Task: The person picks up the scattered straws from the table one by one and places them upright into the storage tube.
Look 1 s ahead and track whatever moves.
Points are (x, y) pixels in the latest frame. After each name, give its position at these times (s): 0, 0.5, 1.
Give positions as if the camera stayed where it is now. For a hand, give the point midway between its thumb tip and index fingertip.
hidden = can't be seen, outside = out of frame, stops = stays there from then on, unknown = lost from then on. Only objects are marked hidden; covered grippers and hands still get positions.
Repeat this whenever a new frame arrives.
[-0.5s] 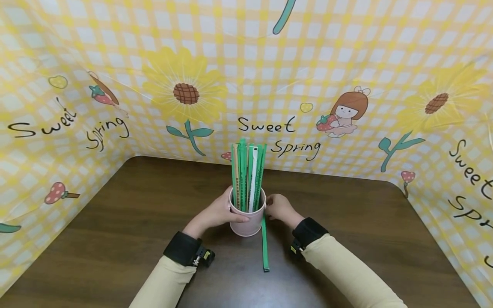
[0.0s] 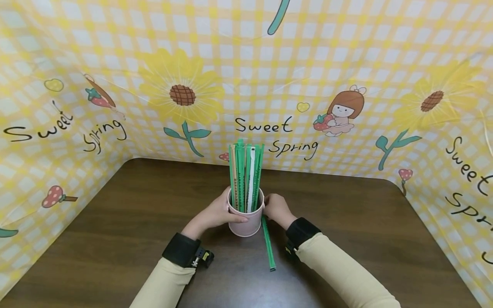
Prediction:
green paper-wrapped straw: (267, 236) (274, 226) hidden
right hand: (254, 208) (260, 199) unknown

